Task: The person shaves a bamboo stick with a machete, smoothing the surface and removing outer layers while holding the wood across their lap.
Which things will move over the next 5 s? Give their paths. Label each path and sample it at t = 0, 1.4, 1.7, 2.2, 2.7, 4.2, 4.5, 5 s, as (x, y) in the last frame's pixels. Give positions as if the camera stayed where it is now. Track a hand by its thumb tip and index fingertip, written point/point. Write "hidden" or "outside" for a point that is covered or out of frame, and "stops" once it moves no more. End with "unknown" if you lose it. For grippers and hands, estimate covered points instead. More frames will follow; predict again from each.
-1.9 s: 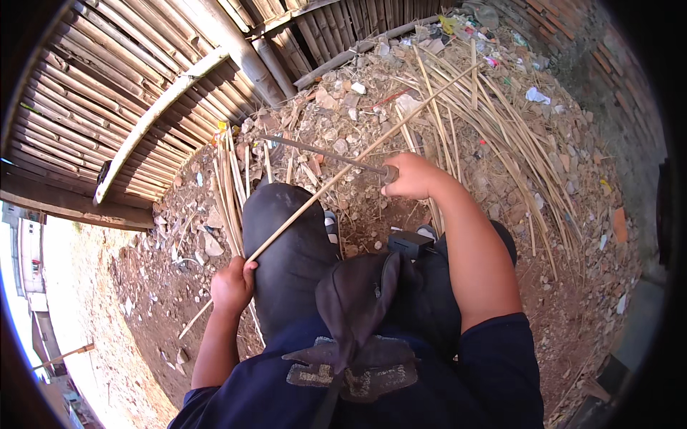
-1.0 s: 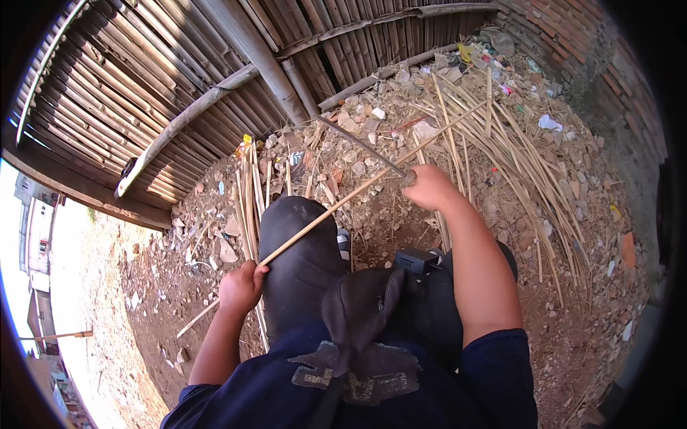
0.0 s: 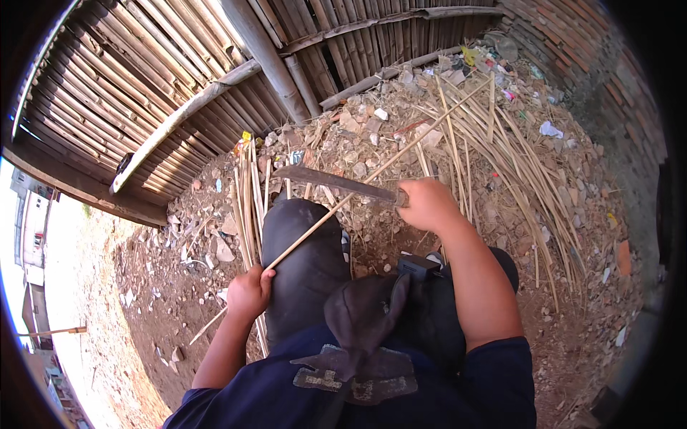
machete: (352, 187) (384, 155) (393, 150) (409, 156) (448, 118) (489, 119) (358, 179) (338, 208)
long thin bamboo stick: (338, 206) (338, 210) (329, 218) (321, 220) (329, 215) (336, 209) (339, 220) (343, 224)
left hand: (273, 269)/(260, 279) (250, 275)/(239, 284) (236, 284)/(225, 294) (228, 284)/(219, 293) (231, 297)/(222, 307) (256, 313)/(253, 322) (268, 297)/(262, 307) (274, 296)/(267, 302)
right hand: (403, 206)/(409, 196) (417, 194)/(419, 180) (420, 196)/(422, 182) (429, 195)/(431, 185) (427, 165)/(433, 166) (460, 144)/(461, 146) (403, 209)/(407, 197) (395, 223)/(395, 213)

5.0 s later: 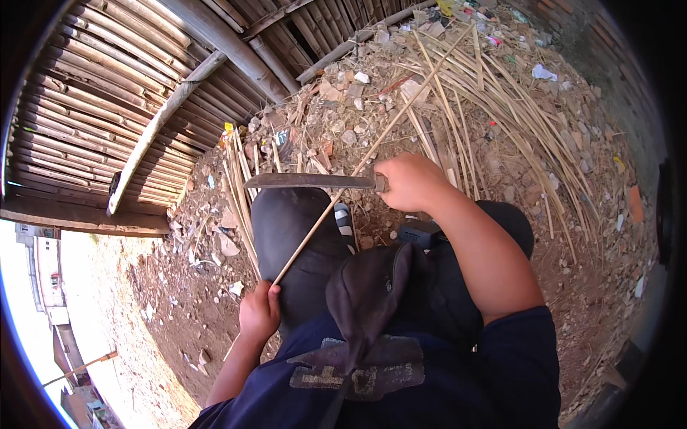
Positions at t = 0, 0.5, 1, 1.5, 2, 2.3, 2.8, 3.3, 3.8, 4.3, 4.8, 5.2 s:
machete: (327, 181) (365, 120) (340, 163) (347, 157) (346, 157) (341, 157) (383, 118) (340, 156) (350, 162) (346, 161) (360, 145) (370, 130)
long thin bamboo stick: (337, 197) (338, 198) (339, 201) (344, 199) (345, 194) (342, 191) (345, 201) (341, 195) (352, 190) (353, 188) (351, 188) (350, 179)
left hand: (276, 285)/(272, 291) (279, 282)/(272, 290) (278, 283)/(269, 291) (279, 280)/(269, 288) (278, 281)/(269, 288) (276, 278)/(268, 286) (277, 278)/(267, 286) (274, 277)/(267, 286) (272, 275)/(264, 285) (278, 275)/(265, 281) (275, 269)/(266, 281) (274, 267)/(266, 278)
right hand: (390, 188)/(389, 177) (399, 170)/(400, 158) (396, 182)/(395, 170) (397, 181)/(396, 175) (399, 178)/(402, 173) (401, 173)/(401, 166) (421, 161)/(417, 154) (399, 174)/(398, 162) (407, 177)/(398, 160) (398, 180)/(402, 164) (405, 170)/(408, 160) (406, 162)/(414, 153)

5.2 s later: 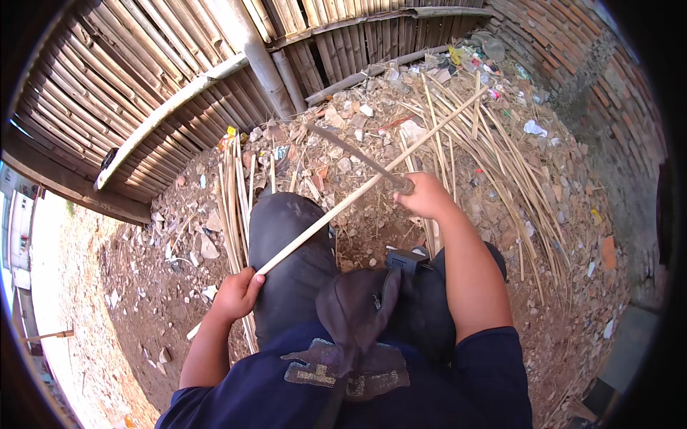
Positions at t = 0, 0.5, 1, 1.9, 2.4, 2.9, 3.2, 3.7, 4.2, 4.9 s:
machete: (368, 162) (380, 154) (377, 147) (355, 176) (382, 142) (360, 168) (381, 149) (370, 164) (399, 149) (402, 139)
long thin bamboo stick: (343, 204) (341, 207) (333, 201) (344, 217) (334, 198) (334, 215) (339, 217) (344, 214) (337, 212) (344, 203)
left hand: (262, 276)/(251, 286) (259, 276)/(250, 287) (261, 274)/(254, 283) (265, 281)/(251, 285) (262, 273)/(251, 283) (261, 277)/(246, 282) (262, 279)/(247, 282) (262, 278)/(247, 281) (262, 269)/(246, 273) (260, 266)/(246, 270)
right hand: (397, 195)/(404, 188) (394, 194)/(402, 186) (398, 190)/(405, 185) (393, 202)/(395, 195) (401, 184)/(407, 178) (393, 203)/(397, 195) (404, 196)/(408, 192) (402, 200)/(405, 190) (414, 187)/(417, 178) (412, 185)/(417, 179)

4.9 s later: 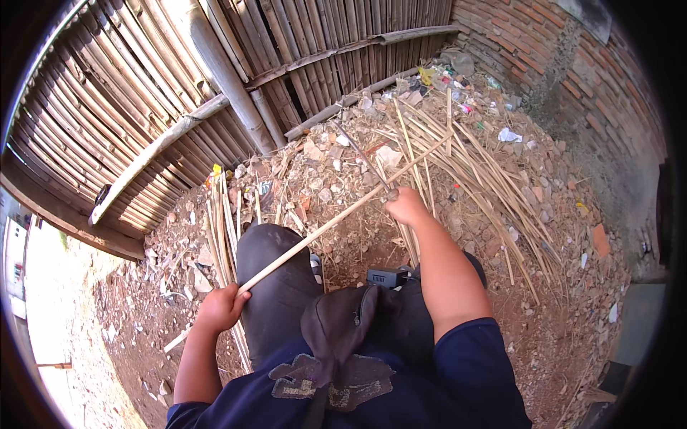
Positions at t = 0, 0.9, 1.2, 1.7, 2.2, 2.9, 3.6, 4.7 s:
machete: (369, 164) (338, 200) (330, 208) (338, 195) (363, 184) (369, 180) (327, 205) (329, 194)
long thin bamboo stick: (320, 231) (316, 239) (322, 235) (318, 233) (322, 236) (323, 229) (323, 228) (298, 229)
left hand: (247, 295)/(235, 300) (244, 306)/(233, 317) (244, 306)/(233, 318) (244, 307)/(235, 317) (247, 307)/(234, 314) (246, 304)/(235, 314) (244, 304)/(233, 314) (238, 308)/(231, 312)
right hand: (383, 206)/(388, 200) (372, 230)/(374, 220) (367, 231)/(372, 219) (369, 230)/(374, 217) (379, 219)/(387, 210) (375, 217)/(383, 205) (375, 215)/(381, 206) (365, 222)/(372, 206)

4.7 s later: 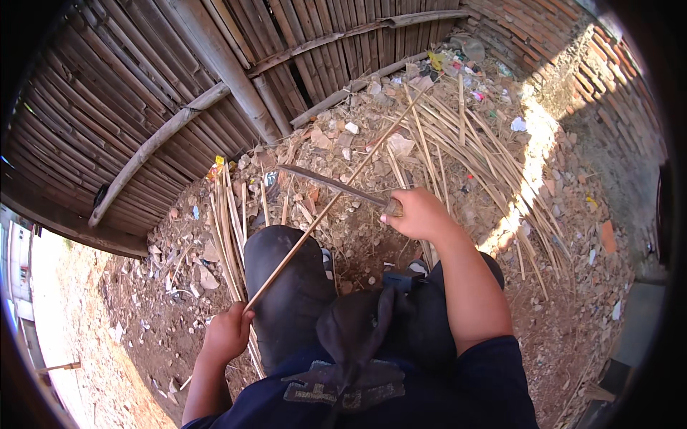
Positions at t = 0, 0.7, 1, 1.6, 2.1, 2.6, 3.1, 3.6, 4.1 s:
machete: (348, 190) (327, 210) (324, 214) (324, 216) (356, 190) (338, 203) (328, 206) (337, 194) (348, 191)
long thin bamboo stick: (313, 226) (316, 248) (317, 252) (313, 258) (321, 253) (321, 251) stops
left hand: (251, 313)/(243, 316) (261, 308)/(252, 313) (262, 311)/(251, 314) (262, 312)/(250, 316) (262, 307)/(250, 310) (264, 310)/(253, 312) (262, 308)/(251, 311) stops
right hand: (386, 221)/(393, 203) (366, 233)/(371, 221) (367, 234)/(371, 222) (369, 235)/(369, 224) (387, 220)/(389, 210) (374, 233)/(375, 222) (372, 226)/(374, 215) (376, 227)/(377, 216) (382, 224)/(382, 215)

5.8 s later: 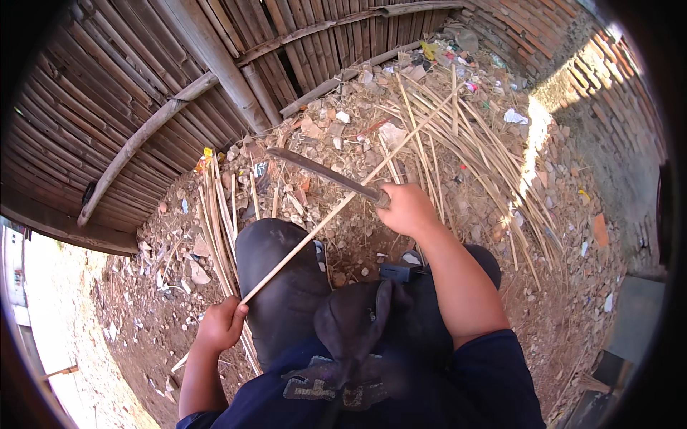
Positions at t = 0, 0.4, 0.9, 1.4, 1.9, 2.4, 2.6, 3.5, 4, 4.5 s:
machete: (338, 179) (357, 171) (388, 152) (418, 122) (423, 117) (360, 137) (329, 196) (351, 163) (351, 174) (332, 179)
long thin bamboo stick: (318, 228) (309, 243) (308, 233) (324, 231) (332, 232) (305, 234) (299, 237) (305, 253) (302, 255) (298, 250)
left hand: (246, 307)/(236, 313) (227, 320)/(218, 326) (224, 317)/(215, 322) (223, 327)/(212, 326) (263, 315)/(245, 307) (256, 313)/(249, 314) (255, 312)/(246, 321) (257, 309)/(245, 316) (256, 304)/(245, 312) (252, 306)/(242, 313)
right hand: (382, 207)/(386, 194) (391, 207)/(393, 199) (398, 187)/(405, 182) (398, 162)/(395, 158) (399, 165)/(392, 159) (388, 186)/(392, 171) (376, 217)/(380, 204) (380, 205)/(381, 194) (381, 209)/(383, 196) (376, 203)/(379, 195)

